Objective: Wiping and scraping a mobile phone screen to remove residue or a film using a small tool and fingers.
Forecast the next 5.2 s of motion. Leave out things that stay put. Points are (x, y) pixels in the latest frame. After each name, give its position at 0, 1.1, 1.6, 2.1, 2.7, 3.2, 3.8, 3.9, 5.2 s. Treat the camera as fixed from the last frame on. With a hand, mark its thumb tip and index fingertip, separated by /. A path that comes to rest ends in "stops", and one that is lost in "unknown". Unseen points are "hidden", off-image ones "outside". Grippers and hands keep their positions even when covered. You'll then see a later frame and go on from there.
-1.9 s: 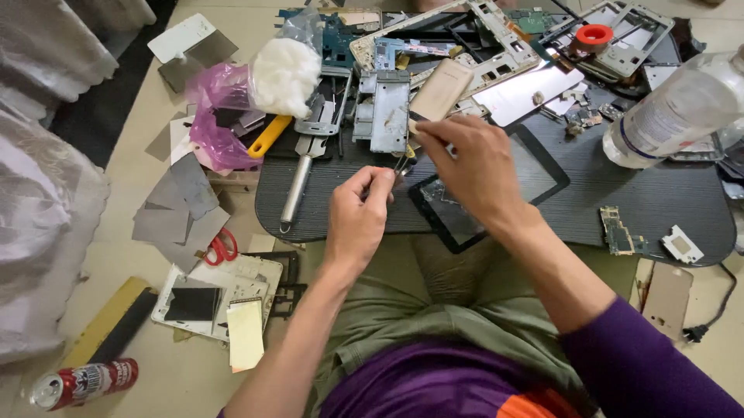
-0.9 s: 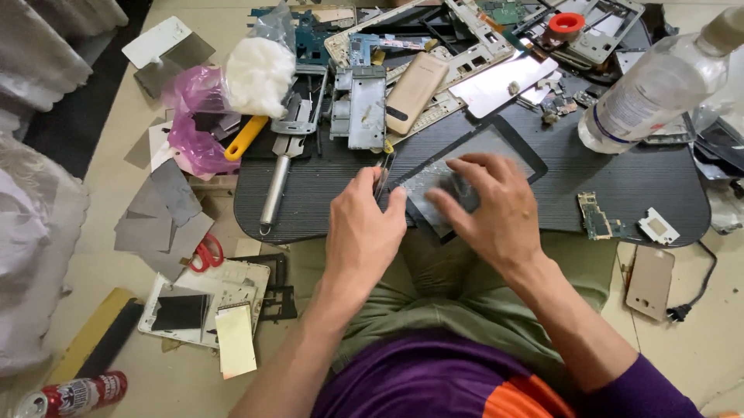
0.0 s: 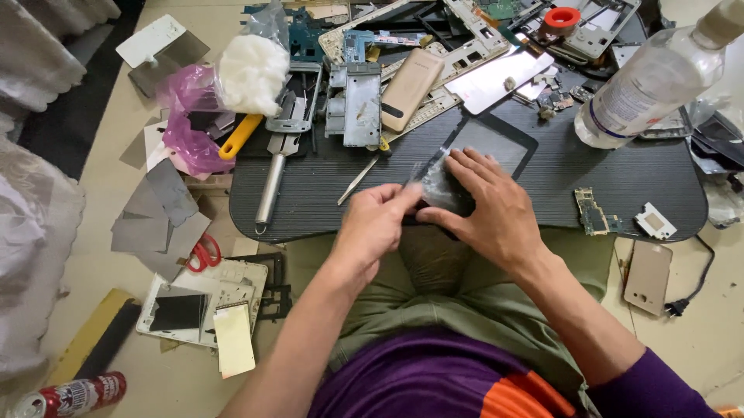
metal tweezers: (410, 181) (416, 207) (412, 201) (413, 198) (411, 201) (414, 200) (416, 192) (416, 193) (415, 207)
left hand: (420, 188)/(420, 205) (419, 209)/(408, 219) (414, 207)/(403, 207) (409, 208)/(400, 206) (416, 210)/(403, 210) (415, 205)/(405, 212) (410, 202)/(401, 208) (411, 201)/(400, 205) (416, 215)/(408, 215)

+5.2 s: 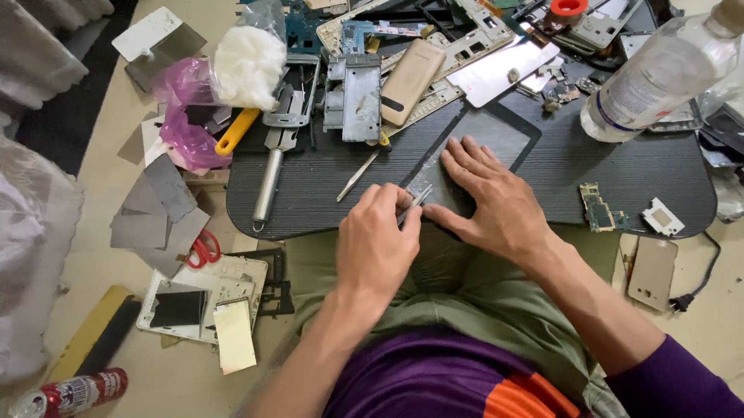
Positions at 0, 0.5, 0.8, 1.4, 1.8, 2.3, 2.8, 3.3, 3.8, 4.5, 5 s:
cracked black-bordered touchscreen panel: (471, 168) (473, 170) (473, 169) (471, 169) (470, 171) (471, 170) (470, 171) (476, 176) (473, 140) (458, 137) (452, 131)
metal tweezers: (415, 203) (414, 203) (415, 197) (416, 192) (415, 203) (412, 201) (378, 208) (409, 189) (416, 166) (419, 173) (411, 169)
left hand: (416, 212)/(407, 211) (419, 207)/(414, 201) (424, 204)/(417, 197) (421, 197)/(414, 197) (417, 210)/(410, 207) (417, 212)/(408, 206) (399, 200)/(390, 203) (427, 201)/(411, 193) (428, 182)/(429, 185) (441, 176)/(434, 192) (433, 177)/(426, 173)
right hand: (430, 208)/(440, 152) (431, 209)/(453, 140) (434, 203)/(448, 145) (433, 199)/(439, 153) (429, 207)/(438, 155) (422, 220)/(447, 142) (425, 224)/(442, 151) (438, 248)/(444, 159) (456, 227)/(472, 126) (447, 195)/(493, 129) (435, 205)/(485, 121)

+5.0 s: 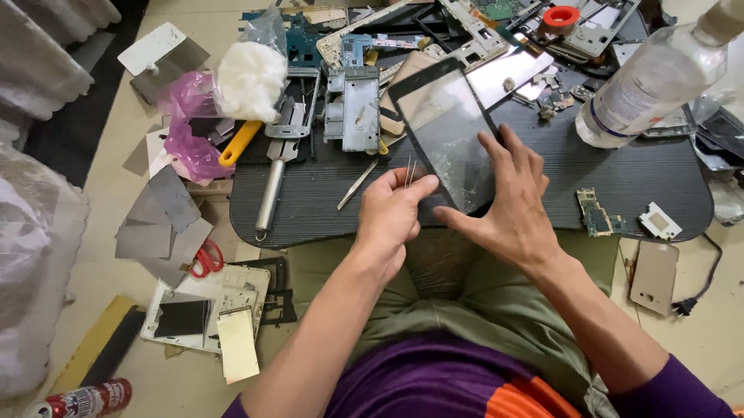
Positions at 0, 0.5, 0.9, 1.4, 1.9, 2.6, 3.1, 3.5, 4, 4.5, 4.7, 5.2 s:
metal tweezers: (409, 176) (418, 167) (429, 194) (439, 204) (437, 202) (435, 205) (430, 202) (433, 205) (432, 198) (438, 193) stops
left hand: (431, 184)/(424, 180) (447, 165)/(436, 169) (431, 192)/(429, 206) (449, 208)/(442, 203) (446, 205)/(437, 206) (446, 207)/(436, 205) (442, 204)/(433, 203) (445, 204)/(436, 203) (443, 200)/(433, 201) (437, 201)/(433, 197) (434, 198)/(432, 196) (441, 196)/(434, 196)
right hand: (434, 211)/(482, 129) (447, 190)/(486, 130) (454, 186)/(488, 127) (455, 187)/(486, 126) (453, 189)/(483, 131) (448, 196)/(485, 135) (443, 197)/(473, 142) (445, 196)/(472, 147) (445, 200)/(471, 146) (461, 198)/(489, 149) (465, 199)/(483, 154) (466, 199)/(482, 152)

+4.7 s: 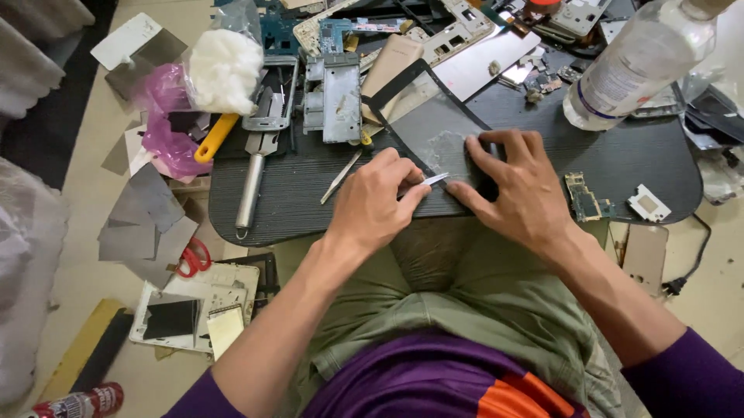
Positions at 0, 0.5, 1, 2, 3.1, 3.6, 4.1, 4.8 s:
metal tweezers: (422, 183) (426, 181) (429, 180) (434, 181) (437, 176) (437, 173) (431, 174) (430, 172)
left hand: (421, 188)/(418, 186) (427, 185)/(420, 186) (433, 186)/(424, 185) (439, 183)/(425, 192) (430, 172)/(428, 179) stops

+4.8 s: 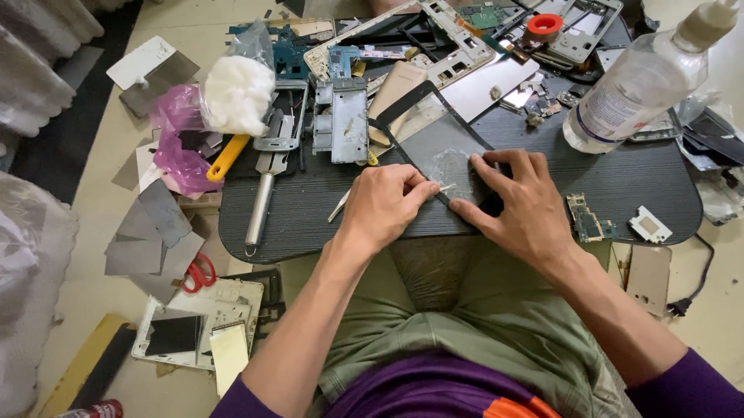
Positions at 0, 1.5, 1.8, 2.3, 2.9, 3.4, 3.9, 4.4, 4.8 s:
cracked black-bordered touchscreen panel: (439, 147) (431, 148) (431, 148) (431, 148) (431, 148) (443, 143) (430, 145) (441, 145) (454, 130)
metal tweezers: (435, 190) (421, 182) (431, 181) (434, 179) (376, 167) (362, 146) (388, 196) (397, 177) (419, 168)
left hand: (430, 187)/(422, 200) (430, 177)/(424, 198) (435, 173)/(416, 204) (433, 173)/(426, 205) (387, 153)/(397, 181) (355, 153)/(373, 177) (418, 199)/(413, 213) (430, 181)/(423, 188) (447, 168)/(443, 184)
right hand: (455, 207)/(474, 158) (443, 177)/(445, 169) (455, 170)/(451, 163) (459, 165)/(451, 161) (415, 144)/(417, 135) (347, 135)/(341, 102) (446, 223)/(488, 151) (461, 217)/(491, 153) (457, 196)/(496, 133)

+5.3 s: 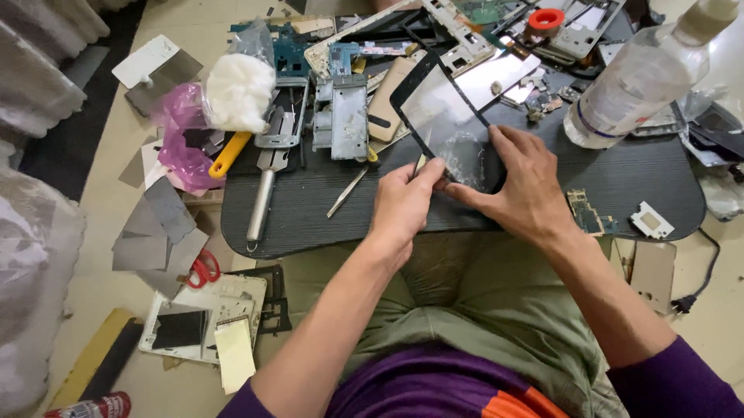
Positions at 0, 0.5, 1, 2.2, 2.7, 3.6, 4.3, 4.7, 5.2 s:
cracked black-bordered touchscreen panel: (450, 125) (438, 139) (438, 134) (434, 133) stops
metal tweezers: (421, 160) (407, 162) (413, 158) (445, 193) (444, 190) (442, 177) (441, 176) (434, 189) (440, 188)
left hand: (442, 163)/(444, 184) (435, 167)/(430, 168) (440, 162)/(434, 169) (447, 199)/(441, 199) (447, 198)/(440, 196) (435, 175)/(429, 180) (429, 177)/(427, 182) (434, 194)/(426, 194) (435, 197)/(425, 198)
right hand: (448, 189)/(490, 126) (448, 190)/(474, 140) (452, 185)/(476, 127) (450, 181)/(469, 133) (453, 180)/(468, 133) (450, 182)/(469, 132) (447, 186)/(467, 136) stops

